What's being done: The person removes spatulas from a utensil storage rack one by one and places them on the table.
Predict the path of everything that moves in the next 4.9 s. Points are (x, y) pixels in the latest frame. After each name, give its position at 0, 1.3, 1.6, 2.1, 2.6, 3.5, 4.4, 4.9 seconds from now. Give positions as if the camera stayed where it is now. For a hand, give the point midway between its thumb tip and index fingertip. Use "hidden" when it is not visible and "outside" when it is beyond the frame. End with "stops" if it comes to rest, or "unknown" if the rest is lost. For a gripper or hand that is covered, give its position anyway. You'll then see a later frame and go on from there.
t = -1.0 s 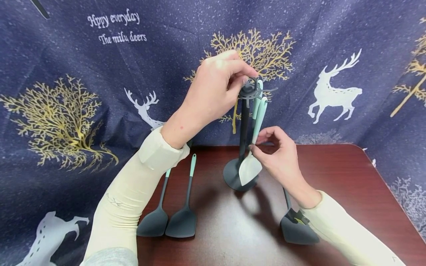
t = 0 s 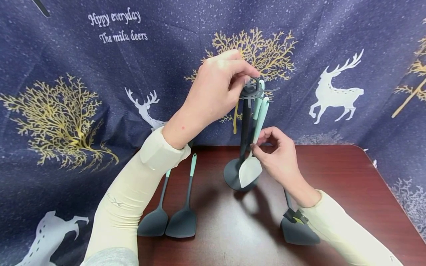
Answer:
white spatula with mint handle: (254, 145) (255, 145) (255, 145) (256, 144) (257, 145) (259, 146) (265, 146) (273, 147)
right hand: (255, 143) (256, 143) (255, 143) (256, 143) (257, 144) (259, 145) (265, 145) (274, 145)

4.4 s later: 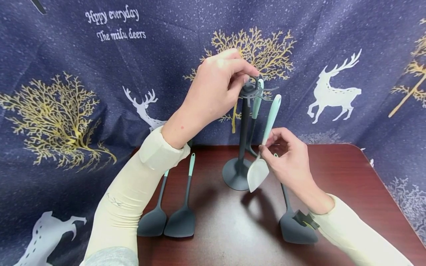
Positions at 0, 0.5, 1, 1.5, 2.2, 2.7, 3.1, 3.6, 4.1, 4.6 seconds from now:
white spatula with mint handle: (264, 146) (272, 147) (280, 148) (289, 149) (298, 152) (307, 156) (314, 159) (317, 162) (319, 168) (317, 172)
right hand: (264, 144) (272, 145) (281, 146) (289, 146) (300, 148) (307, 150) (315, 152) (319, 154) (319, 159) (317, 163)

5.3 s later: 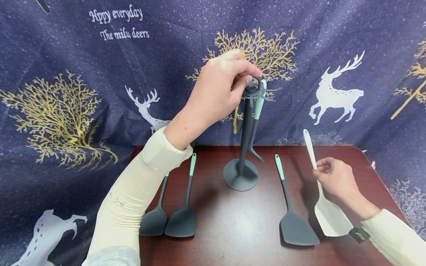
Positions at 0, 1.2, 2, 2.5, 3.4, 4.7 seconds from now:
white spatula with mint handle: (317, 178) (314, 187) (313, 193) stops
right hand: (316, 170) (313, 180) (311, 184) stops

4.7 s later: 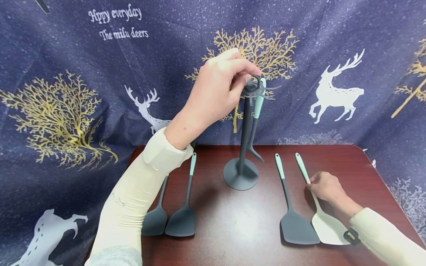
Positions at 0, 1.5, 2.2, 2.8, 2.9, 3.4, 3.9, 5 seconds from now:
right hand: (310, 187) (302, 173) (292, 168) (286, 161) (284, 160) (281, 154) (276, 151) (270, 139)

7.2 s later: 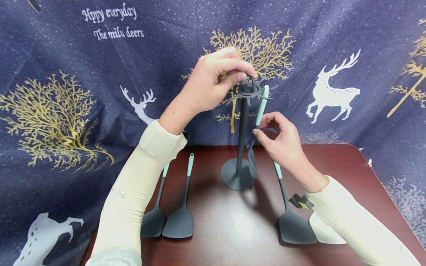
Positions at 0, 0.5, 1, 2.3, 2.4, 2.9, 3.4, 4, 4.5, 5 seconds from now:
dark gray spatula with mint handle: (256, 130) (256, 130) (257, 130) (259, 130) (260, 130) (262, 131) (266, 130) (271, 128) (279, 128) (287, 128)
right hand: (257, 126) (258, 127) (258, 128) (260, 126) (260, 126) (263, 126) (267, 126) (271, 124) (280, 124) (288, 124)

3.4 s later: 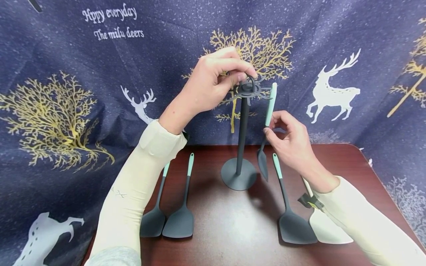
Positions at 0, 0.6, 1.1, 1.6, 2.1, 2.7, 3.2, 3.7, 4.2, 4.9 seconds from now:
dark gray spatula with mint handle: (266, 130) (271, 128) (279, 127) (287, 128) (295, 129) (305, 131) (313, 132) (321, 136) (330, 140) (341, 147)
right hand: (267, 126) (271, 123) (280, 124) (288, 124) (297, 124) (306, 126) (314, 127) (323, 129) (332, 132) (344, 139)

